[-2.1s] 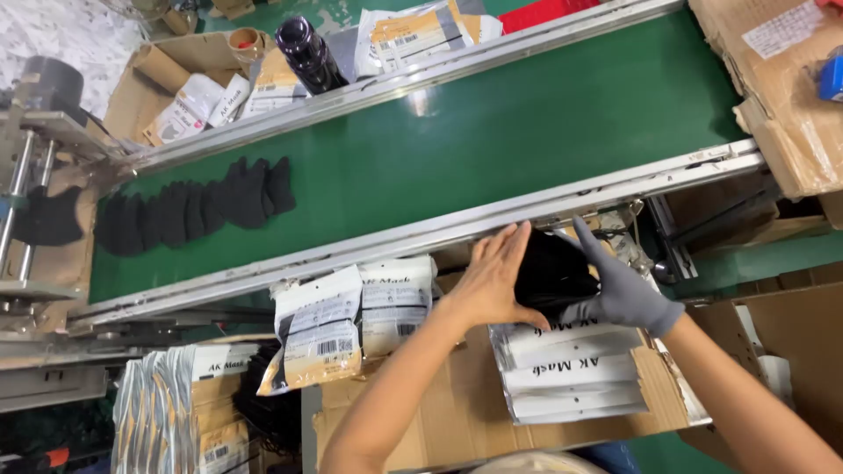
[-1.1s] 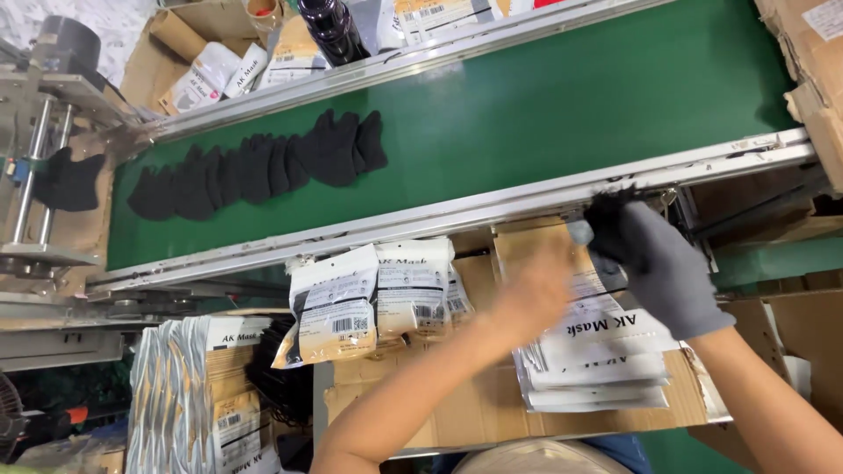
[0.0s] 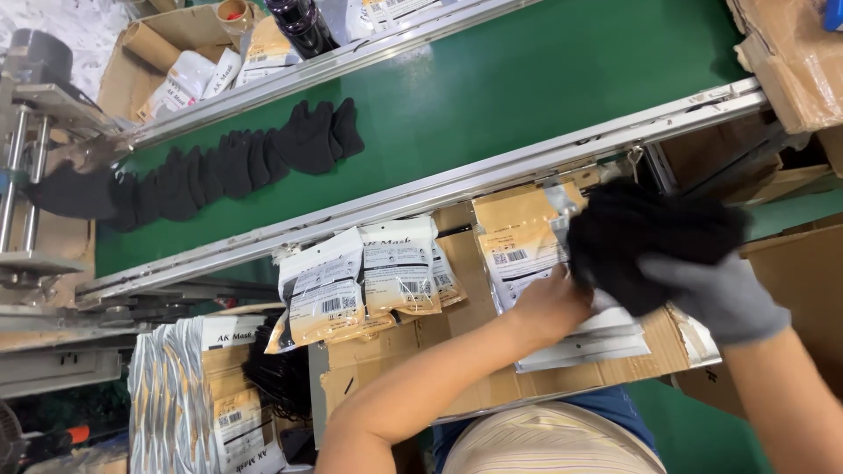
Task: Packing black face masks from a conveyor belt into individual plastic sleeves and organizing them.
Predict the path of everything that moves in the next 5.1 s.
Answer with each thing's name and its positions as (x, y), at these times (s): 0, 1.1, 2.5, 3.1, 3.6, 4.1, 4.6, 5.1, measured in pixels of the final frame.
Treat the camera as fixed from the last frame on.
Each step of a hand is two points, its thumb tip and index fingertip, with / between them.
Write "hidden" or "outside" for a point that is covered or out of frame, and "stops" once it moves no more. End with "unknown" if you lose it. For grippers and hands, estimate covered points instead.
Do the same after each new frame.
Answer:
stack of black masks: (645, 241) (579, 392) hidden hidden hidden hidden hidden hidden
AK Mask plastic sleeve: (529, 261) (486, 396) (479, 373) (339, 288) (356, 267) (321, 320) stops
blue hand stamp: (834, 12) (834, 12) (834, 12) (834, 12) (834, 12) outside (768, 444) (803, 383)
left hand: (577, 307)/(578, 297) (561, 368)/(559, 346) (503, 332)/(496, 323) (327, 244)/(316, 243) (344, 297)/(323, 259) (666, 269)/(695, 204) (768, 442)/(748, 432) (809, 297)/(820, 267)
right hand: (637, 262)/(634, 219) (566, 425)/(547, 389) (533, 374)/(530, 354) (477, 269)/(475, 266) (710, 75)/(708, 87) outside (688, 441)/(688, 435) (763, 404)/(771, 400)

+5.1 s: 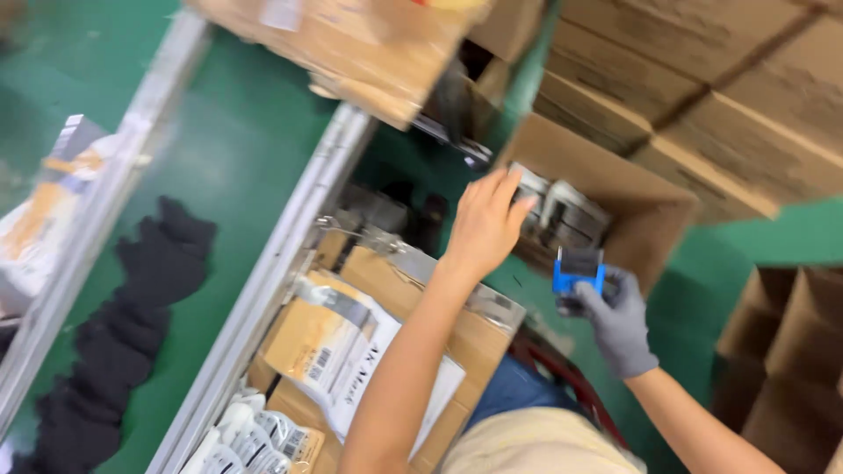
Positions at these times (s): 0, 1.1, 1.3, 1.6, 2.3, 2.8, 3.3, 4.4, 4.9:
blue hand stamp: (578, 276) hidden hidden hidden hidden hidden (255, 140) hidden hidden
stack of black masks: (132, 323) (132, 323) (217, 235) (217, 249) (217, 269) (254, 267) (356, 314) (406, 285) (483, 319)
AK Mask plastic sleeve: (336, 349) (336, 349) (336, 349) (336, 349) (336, 349) (336, 349) (336, 349) (336, 349) (347, 367)
left hand: (532, 202)/(520, 170) (190, 451)/(140, 458) (148, 441)/(92, 443) (100, 449)/(77, 442) (190, 354)/(153, 339) (158, 405)/(95, 394) (328, 454)/(185, 439) (421, 389)/(417, 381) (398, 403)/(395, 390)

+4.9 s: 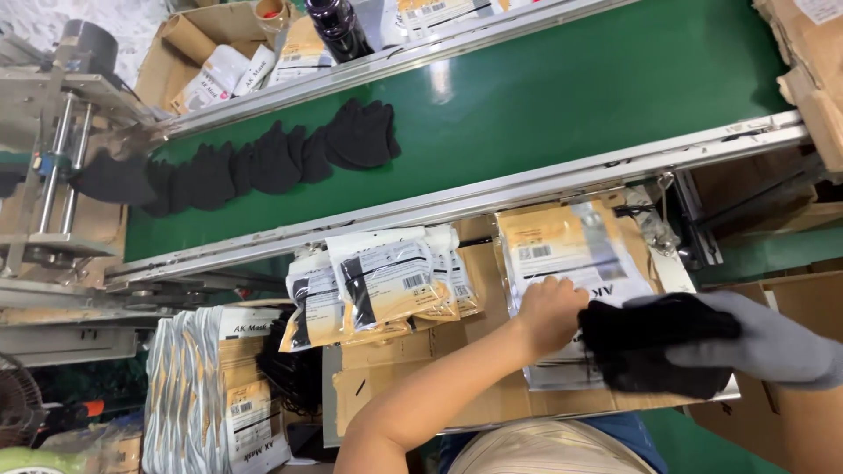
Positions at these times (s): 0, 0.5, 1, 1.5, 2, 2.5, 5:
stack of black masks: (652, 345) (626, 315) (638, 327) (642, 338) hidden hidden hidden
AK Mask plastic sleeve: (569, 257) (551, 251) (546, 290) (525, 333) (513, 367) (369, 275) (340, 306)
left hand: (568, 315)/(577, 306) (580, 257)/(579, 251) (613, 320)/(610, 293) (620, 355)/(620, 309) (520, 316)/(521, 306) (290, 239)/(293, 239) unknown
right hand: (674, 360)/(643, 315) (638, 319)/(624, 298) (618, 337)/(609, 312) (602, 379)/(599, 348) (565, 332)/(562, 300) (471, 296)/(481, 289) (618, 114)/(635, 112)

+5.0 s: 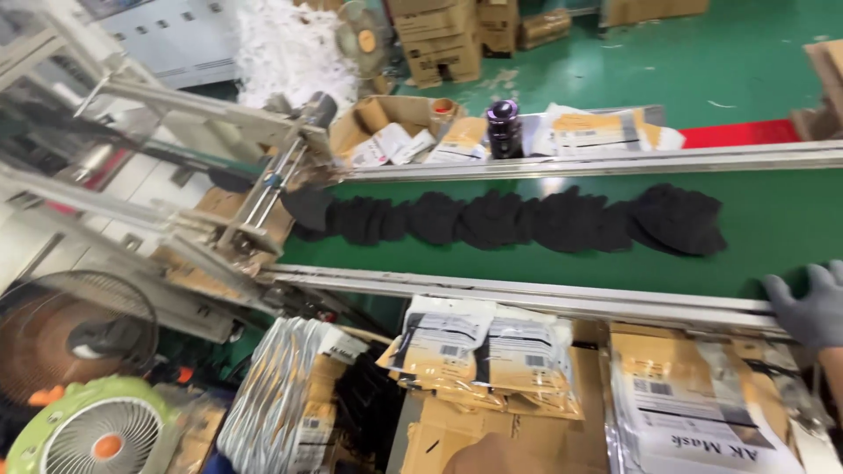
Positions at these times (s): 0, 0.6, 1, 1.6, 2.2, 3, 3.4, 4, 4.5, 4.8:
stack of black masks: (566, 220) (566, 220) (650, 251) (620, 244) (653, 267) (686, 402) (664, 396) (717, 439) (772, 429) outside
AK Mask plastic sleeve: (685, 395) (685, 395) (685, 395) (685, 395) (685, 395) (685, 395) (685, 395) (685, 395) (701, 426) (690, 398)
right hand: (768, 279)/(789, 283) outside unknown

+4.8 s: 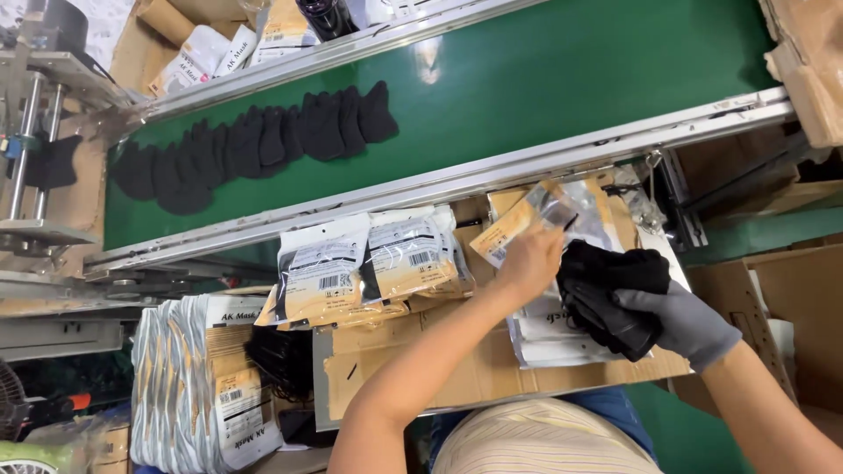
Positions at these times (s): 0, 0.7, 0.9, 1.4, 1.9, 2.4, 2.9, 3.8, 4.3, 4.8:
stack of black masks: (610, 292) (665, 264) (641, 273) hidden hidden hidden hidden hidden hidden hidden
AK Mask plastic sleeve: (533, 230) (540, 264) (518, 280) (494, 384) (496, 341) (501, 338) (499, 337) (342, 271) (359, 269) (359, 269)
stack of black masks: (257, 142) (257, 142) (257, 142) (257, 142) (257, 142) (257, 142) (257, 142) (257, 142) (415, 117) (450, 100)
left hand: (561, 250)/(563, 245) (592, 302)/(590, 274) (587, 316)/(586, 276) (563, 347)/(558, 349) (539, 298)/(536, 289) (532, 307)/(527, 306) (527, 306)/(525, 302) (371, 262)/(350, 233) (314, 182)/(287, 137) (389, 157)/(374, 109)
right hand: (622, 296)/(610, 279) (617, 290)/(607, 273) (608, 291)/(608, 274) (554, 404)/(539, 370) (543, 347)/(553, 306) (530, 346)/(551, 281) (546, 329)/(547, 303) (613, 270)/(620, 256) unknown

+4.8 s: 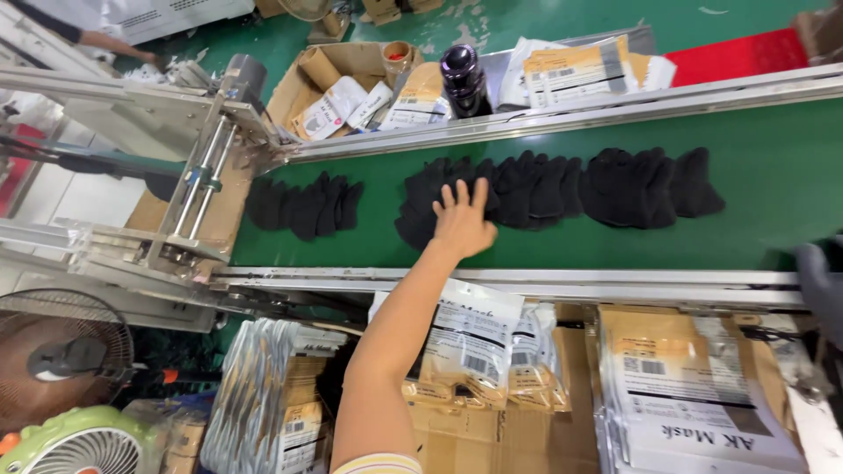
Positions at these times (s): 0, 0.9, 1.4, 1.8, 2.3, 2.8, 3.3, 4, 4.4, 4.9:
stack of black masks: (560, 191) (609, 206) (662, 338) (660, 349) (657, 359) (681, 374) (732, 440) (763, 434) (761, 460) hidden
AK Mask plastic sleeve: (685, 382) (685, 382) (685, 382) (685, 382) (685, 382) (647, 381) (631, 356) (707, 413) (667, 422) outside
left hand: (483, 224)/(478, 179) (568, 213)/(569, 157) (627, 370)/(604, 258) (633, 397)/(628, 272) (635, 403)/(644, 292) (641, 439)/(649, 423) (661, 386)/(664, 387) (686, 440)/(701, 397) outside/(730, 440) (636, 467)/(645, 465)
right hand: (795, 251)/(806, 258) (626, 210)/(651, 198) (675, 362)/(690, 289) (642, 373)/(663, 283) (637, 392)/(629, 337) (700, 401)/(682, 363) (743, 442)/(726, 404) (705, 435)/(702, 414) outside/(688, 458) outside/(642, 470)

